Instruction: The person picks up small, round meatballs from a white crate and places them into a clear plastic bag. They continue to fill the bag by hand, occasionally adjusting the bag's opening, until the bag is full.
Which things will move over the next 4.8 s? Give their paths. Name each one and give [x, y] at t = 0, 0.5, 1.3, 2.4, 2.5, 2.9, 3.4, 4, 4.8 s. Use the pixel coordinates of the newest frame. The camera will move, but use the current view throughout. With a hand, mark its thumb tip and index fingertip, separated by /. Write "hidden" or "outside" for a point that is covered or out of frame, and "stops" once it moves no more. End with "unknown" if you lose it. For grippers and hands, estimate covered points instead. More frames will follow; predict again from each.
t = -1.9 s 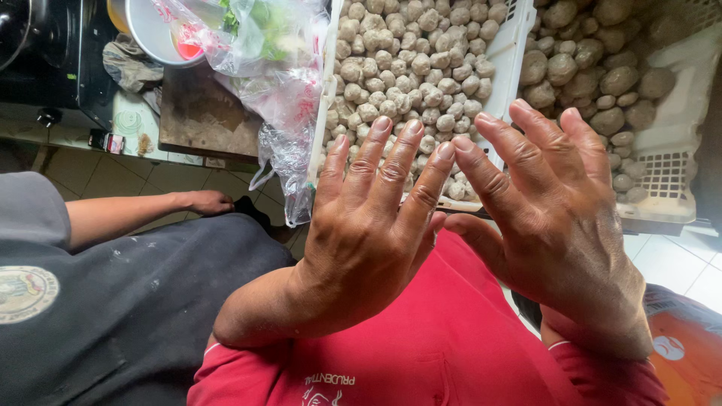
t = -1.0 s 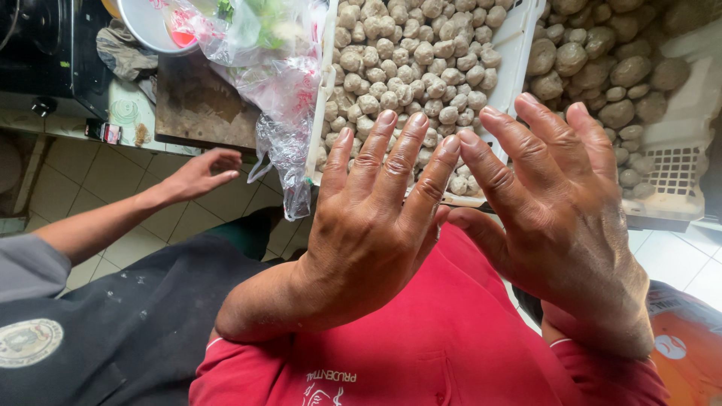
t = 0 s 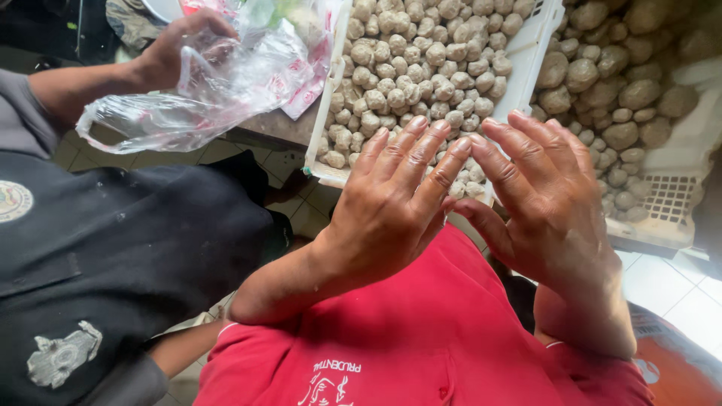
clear plastic bag: [192, 99] [192, 99] [253, 83] [292, 32] [268, 24] [147, 0] [161, 16] [217, 37] [248, 74]
left hand: [446, 204]/[459, 144] [228, 191]/[175, 190] [325, 139]/[324, 118] [308, 114]/[302, 102] [303, 113]/[293, 100] [277, 95]/[261, 57] [224, 112]/[215, 104] [273, 91]/[267, 55] [314, 74]/[314, 51]
right hand: [458, 208]/[482, 149] [452, 174]/[457, 164] [326, 114]/[318, 90] [353, 71]/[340, 46] [373, 84]/[370, 55] [287, 115]/[284, 107] [307, 100]/[278, 52] [389, 76]/[394, 67] [434, 80]/[435, 69]

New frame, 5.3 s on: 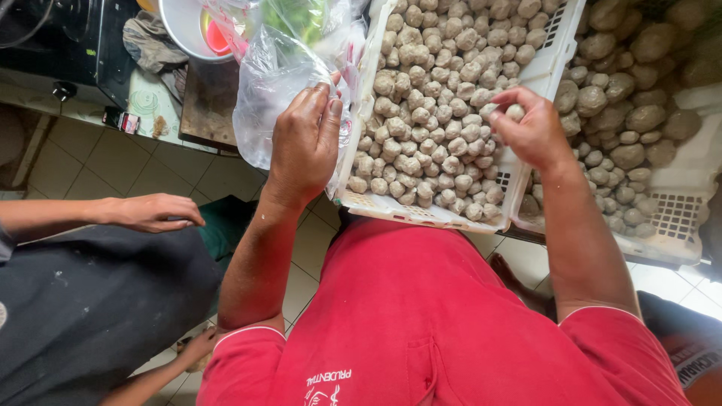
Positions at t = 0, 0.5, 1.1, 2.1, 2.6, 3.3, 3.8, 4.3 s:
clear plastic bag: [278, 104] [279, 106] [287, 108] [272, 144] [465, 30] [441, 49] [434, 40] [456, 43]
handful of small meatballs: [504, 113] [461, 149] [500, 151] hidden hidden hidden hidden hidden
handful of small meatballs: hidden hidden hidden hidden hidden hidden [459, 135] [489, 131]
left hand: [334, 100]/[337, 75] [334, 100]/[340, 76] [335, 110]/[340, 83] [398, 233]/[417, 214] [418, 59]/outside [409, 68]/[412, 12] [427, 43]/[432, 15] [419, 19]/outside
right hand: [486, 120]/[488, 104] [456, 163]/[454, 140] [529, 130]/[501, 106] [303, 80]/[273, 88] outside/[501, 1] [403, 177]/[397, 128] [440, 140]/[439, 132] [468, 131]/[472, 120]

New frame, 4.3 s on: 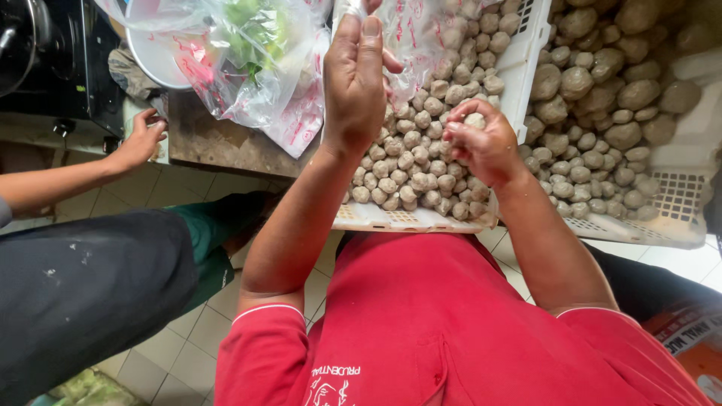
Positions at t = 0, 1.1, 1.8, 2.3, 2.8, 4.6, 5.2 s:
clear plastic bag: [415, 43] outside [441, 44] [427, 59] [447, 17] hidden [434, 59]
handful of small meatballs: [470, 124] [438, 64] [440, 36] hidden hidden hidden hidden
left hand: [373, 25]/[387, 2] [389, 106]/[415, 72] [393, 85]/[411, 65] [386, 83]/[396, 47] outside unknown
right hand: [449, 127]/[451, 114] [435, 22]/[428, 25] [503, 27]/[491, 19] [373, 161]/[371, 120] [388, 174]/[386, 143] [541, 11]/outside [496, 96]/[486, 39]

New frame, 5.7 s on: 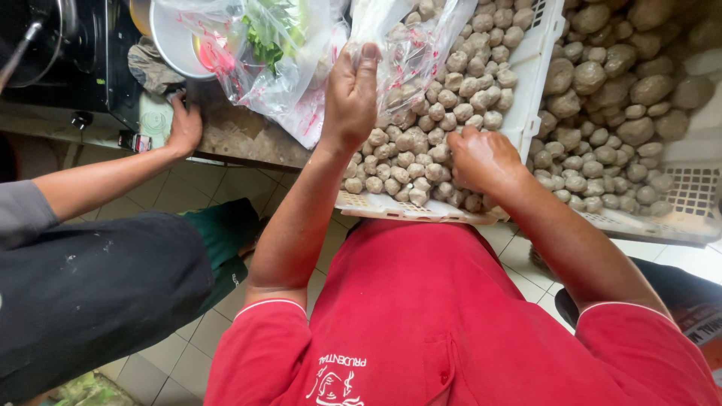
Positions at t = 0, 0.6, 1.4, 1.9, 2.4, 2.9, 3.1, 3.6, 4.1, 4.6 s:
clear plastic bag: [412, 56] [386, 37] [418, 63] [419, 73] [418, 75] [424, 75] [420, 70] [424, 67] [406, 51] [425, 78]
handful of small meatballs: [471, 62] [416, 34] [404, 50] hidden hidden hidden hidden hidden hidden hidden
handful of small meatballs: hidden hidden hidden hidden [471, 141] [460, 155] [464, 153] [454, 126] [443, 94] hidden
left hand: [372, 48]/[385, 53] [368, 55]/[387, 41] [366, 54]/[385, 54] [367, 55]/[388, 52] [369, 60]/[381, 69] [370, 59]/[385, 67] [368, 58]/[376, 74] [373, 58]/[380, 72] [373, 65]/[388, 68] [373, 57]/[386, 66]
right hand: [457, 163]/[460, 150] outside/[409, 4] [456, 80]/[456, 70] [416, 166]/[404, 157] [476, 127]/[461, 126] [453, 157]/[450, 147] [478, 134]/[461, 132] [415, 155]/[408, 153] [450, 74]/[434, 85] [423, 181]/[414, 161]

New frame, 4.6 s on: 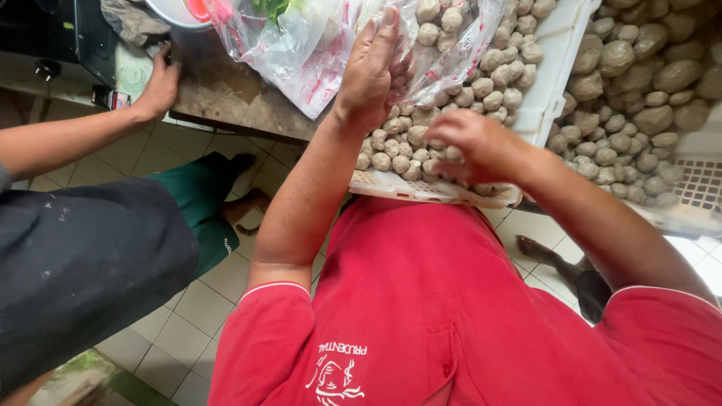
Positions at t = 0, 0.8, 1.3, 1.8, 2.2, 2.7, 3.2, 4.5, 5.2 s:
clear plastic bag: [446, 43] [433, 49] [435, 38] [441, 38] [437, 15] [429, 13] [452, 32] [442, 31] [434, 29]
handful of small meatballs: hidden hidden [467, 123] [467, 111] [467, 100] [444, 11] hidden hidden hidden
handful of small meatballs: hidden hidden hidden hidden hidden hidden hidden [518, 119] [508, 104]
left hand: [389, 16]/[402, 28] [380, 19]/[396, 22] [378, 16]/[395, 22] [384, 19]/[398, 31] [385, 16]/[400, 30] [393, 18]/[408, 27] [395, 18]/[415, 21] [386, 11]/[417, 6] [380, 18]/[407, 20]
right hand: [433, 158]/[425, 136] [388, 160]/[379, 156] [469, 111]/[455, 99] [411, 107]/[407, 100] [474, 86]/[447, 74] outside [464, 104]/[489, 56] [519, 94]/[517, 94] [482, 82]/[468, 69]

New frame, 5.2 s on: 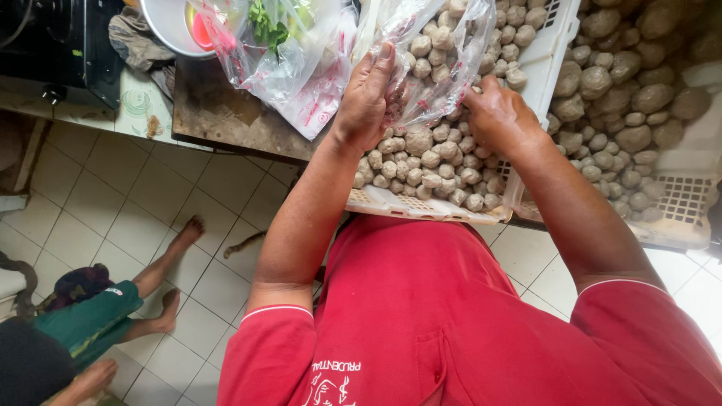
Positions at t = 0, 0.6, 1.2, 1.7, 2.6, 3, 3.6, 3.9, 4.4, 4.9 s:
clear plastic bag: [434, 59] [439, 56] [441, 78] [446, 74] [427, 33] [444, 57] [448, 67] stops
handful of small meatballs: [503, 129] [494, 116] hidden hidden hidden hidden hidden hidden hidden hidden
handful of small meatballs: hidden hidden hidden hidden hidden hidden hidden [466, 138] [457, 150] [452, 151]
left hand: [385, 47]/[409, 48] [389, 47]/[402, 57] [391, 54]/[405, 68] [396, 56]/[412, 63] [392, 40]/[417, 39] [393, 48]/[416, 44] [392, 49]/[413, 52] stops
right hand: [477, 107]/[463, 94] [537, 106]/[516, 91] [459, 165]/[449, 157] [438, 176]/[428, 173] [525, 0]/[446, 3] [459, 143]/[458, 121] [438, 189]/[436, 181] [458, 154]/[448, 131] [451, 162]/[438, 152] [441, 154]/[434, 137]

